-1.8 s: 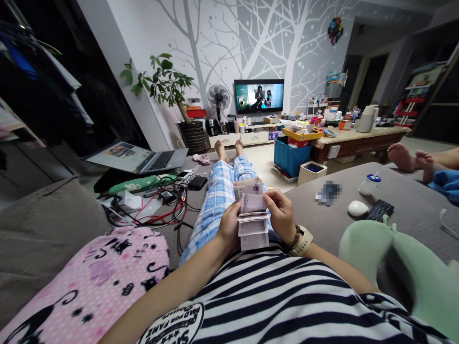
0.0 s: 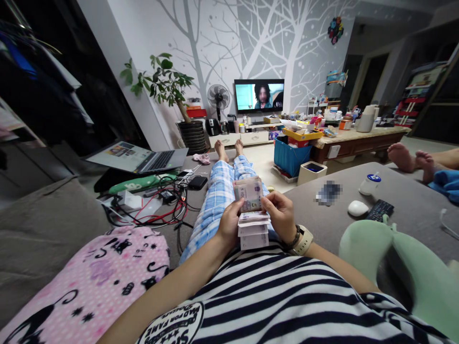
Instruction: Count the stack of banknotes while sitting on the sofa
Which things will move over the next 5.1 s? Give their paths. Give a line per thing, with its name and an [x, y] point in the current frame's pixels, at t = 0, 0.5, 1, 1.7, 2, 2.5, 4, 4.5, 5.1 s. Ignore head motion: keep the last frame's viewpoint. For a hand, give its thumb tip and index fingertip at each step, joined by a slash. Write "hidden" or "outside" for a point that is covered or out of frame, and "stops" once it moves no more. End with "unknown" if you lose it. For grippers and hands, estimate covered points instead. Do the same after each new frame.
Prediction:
right hand: [262, 198]/[265, 209] [264, 193]/[269, 205] [264, 196]/[266, 207] [264, 197]/[262, 204] [265, 198]/[264, 209] [269, 198]/[262, 214] [266, 195]/[264, 200] [267, 195]/[264, 202] [268, 194]/[265, 204]

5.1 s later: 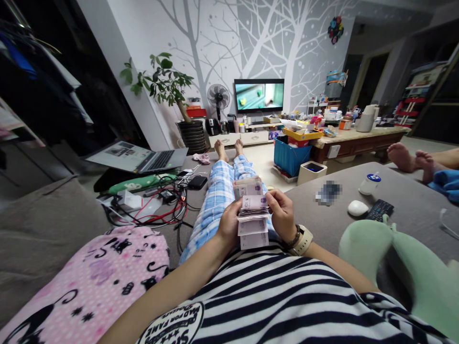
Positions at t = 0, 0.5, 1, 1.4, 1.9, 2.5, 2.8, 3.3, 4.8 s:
right hand: [268, 194]/[265, 204] [269, 194]/[266, 207] [259, 198]/[266, 201] [265, 193]/[268, 202] stops

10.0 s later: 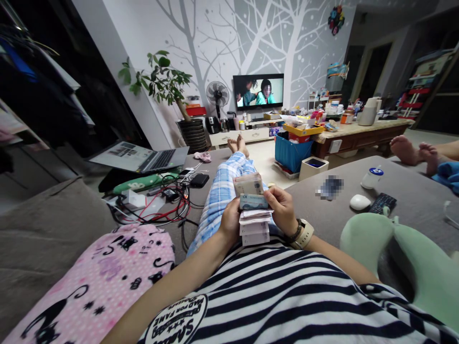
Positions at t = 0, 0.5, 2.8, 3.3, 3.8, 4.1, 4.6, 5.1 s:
right hand: [265, 191]/[270, 205] [267, 190]/[269, 207] [266, 191]/[268, 203] [265, 191]/[267, 203] [267, 190]/[267, 204] [263, 190]/[270, 195] [267, 188]/[270, 201] [267, 190]/[270, 203]

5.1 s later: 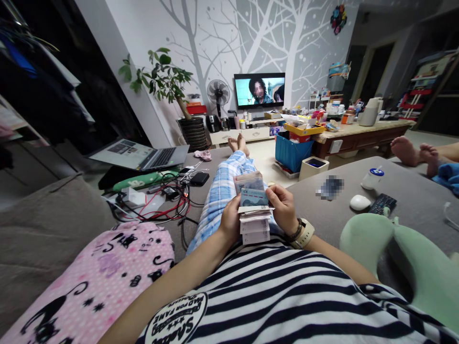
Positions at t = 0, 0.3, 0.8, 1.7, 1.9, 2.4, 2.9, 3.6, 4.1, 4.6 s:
right hand: [267, 189]/[270, 202] [267, 190]/[269, 203] [267, 190]/[270, 202] [263, 189]/[270, 198] [265, 188]/[270, 200] [266, 190]/[268, 201] [265, 191]/[265, 197] [267, 190]/[266, 198] [263, 192]/[266, 201] [265, 188]/[269, 192]

